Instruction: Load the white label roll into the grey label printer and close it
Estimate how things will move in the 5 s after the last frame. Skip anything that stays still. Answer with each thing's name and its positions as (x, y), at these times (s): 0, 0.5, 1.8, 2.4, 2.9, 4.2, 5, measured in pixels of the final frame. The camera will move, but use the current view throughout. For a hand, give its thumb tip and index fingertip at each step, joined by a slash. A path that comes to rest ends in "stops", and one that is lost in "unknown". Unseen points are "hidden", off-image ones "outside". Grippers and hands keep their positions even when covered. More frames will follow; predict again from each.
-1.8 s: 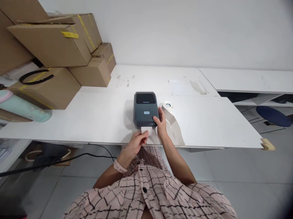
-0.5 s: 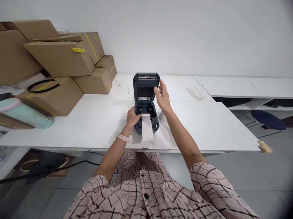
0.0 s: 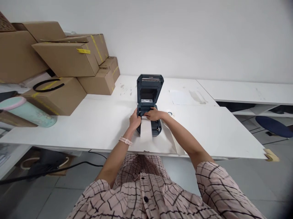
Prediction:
grey label printer: (148, 106) (148, 107) (148, 107) (148, 104) (147, 103) (149, 116) (149, 117)
small narrow paper roll: (145, 118) (217, 132) (176, 123) stops
large white label roll: (169, 114) (169, 114) (160, 103) (146, 114) (146, 113) (150, 141) (151, 142)
left hand: (139, 117)/(137, 108) (139, 117)/(137, 108) (139, 117)/(138, 108) (139, 117)/(137, 108) (144, 119)/(141, 110) (145, 124)/(140, 118) (150, 139)/(148, 144)
right hand: (146, 117)/(143, 117) (223, 133)/(207, 125) (158, 108)/(157, 99) (144, 119)/(141, 111) (148, 138)/(142, 128) (158, 123)/(160, 116) (158, 124)/(160, 118)

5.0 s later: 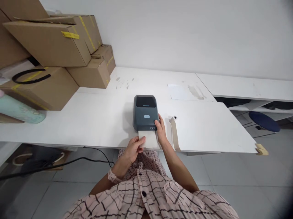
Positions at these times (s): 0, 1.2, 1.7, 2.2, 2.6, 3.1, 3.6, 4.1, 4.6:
grey label printer: (146, 113) (146, 113) (146, 100) stops
small narrow paper roll: (174, 119) (174, 119) (174, 119) (174, 119) (174, 119) (175, 118) (176, 117) (142, 113) (143, 114)
large white label roll: (148, 139) (147, 139) (147, 139) (143, 110) (153, 104) (165, 107) stops
left hand: (147, 136)/(144, 141) (134, 124)/(132, 115) (135, 110)/(131, 103) (135, 113)/(136, 108) (135, 112)/(136, 107) (135, 112)/(135, 107) (135, 112)/(135, 107) (135, 112)/(136, 107) (139, 112)/(136, 107)
right hand: (155, 120)/(157, 113) (160, 125)/(160, 118) (158, 84)/(165, 75) (144, 115)/(138, 102) (156, 113)/(148, 92) (164, 112)/(164, 99) (175, 120)/(169, 115) (143, 114)/(139, 109) (147, 127)/(139, 122)

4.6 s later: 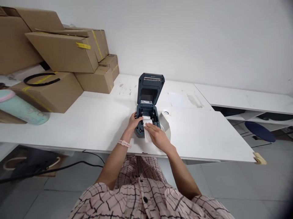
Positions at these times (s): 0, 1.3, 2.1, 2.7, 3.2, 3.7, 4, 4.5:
grey label printer: (148, 106) (148, 107) (149, 118) (149, 118) (150, 117) (151, 117) (151, 112) (148, 105)
small narrow paper roll: (147, 119) (148, 119) (149, 139) (150, 139) (148, 139) (150, 136) (150, 136) (147, 120)
left hand: (142, 117)/(140, 113) (147, 135)/(136, 123) (145, 123)/(141, 118) (143, 137)/(141, 140) (150, 140)/(145, 145) (138, 124)/(137, 117) (140, 112)/(134, 104) (141, 118)/(136, 108)
right hand: (150, 132)/(143, 127) (169, 74)/(167, 68) (157, 126)/(162, 120) (157, 126)/(162, 120) (151, 128)/(151, 117) (162, 127)/(167, 117) (170, 102)/(171, 94) (145, 115)/(146, 115)

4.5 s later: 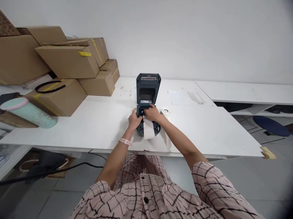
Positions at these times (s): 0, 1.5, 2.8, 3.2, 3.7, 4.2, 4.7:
grey label printer: (147, 104) (148, 106) (147, 105) (147, 104) (147, 106) (149, 115) (148, 115)
small narrow paper roll: (146, 118) (172, 123) stops
large white label roll: (166, 113) (165, 112) (146, 114) (146, 114) (147, 115) (150, 141) (150, 141)
left hand: (141, 117)/(136, 108) (138, 116)/(133, 107) (138, 116)/(135, 110) (142, 120)/(137, 115) (145, 130)/(138, 122) (142, 121)/(130, 116) (143, 122)/(138, 119)
right hand: (145, 114)/(145, 114) (165, 116)/(162, 110) (145, 134)/(142, 126) (145, 138)/(142, 128) (161, 65)/(153, 70) (156, 120)/(163, 113) (157, 122)/(160, 117)

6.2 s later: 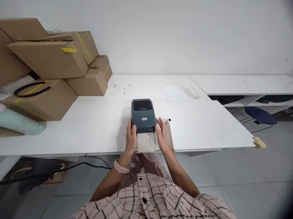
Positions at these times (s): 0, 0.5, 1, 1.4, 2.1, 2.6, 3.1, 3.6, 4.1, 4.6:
grey label printer: (144, 116) (143, 116) (144, 116) (143, 109) (142, 103) (142, 106) (142, 106) stops
small narrow paper roll: (168, 120) (168, 120) (168, 120) (168, 120) (168, 120) (168, 120) (168, 120) (159, 108) (140, 119) (142, 118)
large white label roll: (147, 142) (147, 142) (147, 142) (147, 142) (140, 113) (164, 100) (160, 109) stops
left hand: (134, 126)/(130, 120) (133, 126)/(126, 119) (132, 129)/(130, 120) (131, 109)/(131, 103) (133, 117)/(133, 114) (133, 117)/(133, 113) (133, 117)/(133, 114) (134, 117)/(133, 113) (134, 117)/(133, 113) (136, 116)/(135, 113)
right hand: (157, 126)/(160, 118) (154, 129)/(157, 120) (150, 132)/(157, 120) (157, 104)/(160, 93) (140, 119)/(132, 105) (164, 108)/(160, 88) (170, 114)/(167, 102) (159, 114)/(154, 110) (143, 120)/(137, 118) (142, 139)/(138, 127)

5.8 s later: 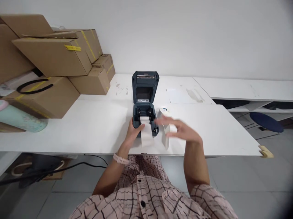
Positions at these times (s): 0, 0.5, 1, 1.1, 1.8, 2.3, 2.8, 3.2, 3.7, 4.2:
grey label printer: (145, 106) (146, 108) (145, 117) (145, 117) (145, 118) (145, 116) (146, 113) (145, 104) stops
small narrow paper roll: (145, 119) (145, 120) (147, 140) (147, 140) (147, 140) (145, 120) (145, 120) (145, 120) (144, 119) (186, 125)
left hand: (143, 124)/(134, 117) (147, 139)/(134, 125) (139, 126)/(134, 120) (141, 125)/(137, 119) (151, 141)/(147, 148) (132, 132)/(130, 127) (132, 119)/(130, 113) (139, 117)/(135, 108) (136, 119)/(133, 106) (136, 119)/(134, 106)
right hand: (163, 133)/(155, 119) (163, 76)/(152, 75) (154, 123)/(159, 115) (154, 123)/(158, 116) (155, 123)/(159, 115) (144, 130)/(142, 120) (162, 116)/(166, 105) (147, 106)/(142, 104) (146, 121)/(137, 117) (186, 129)/(184, 123)

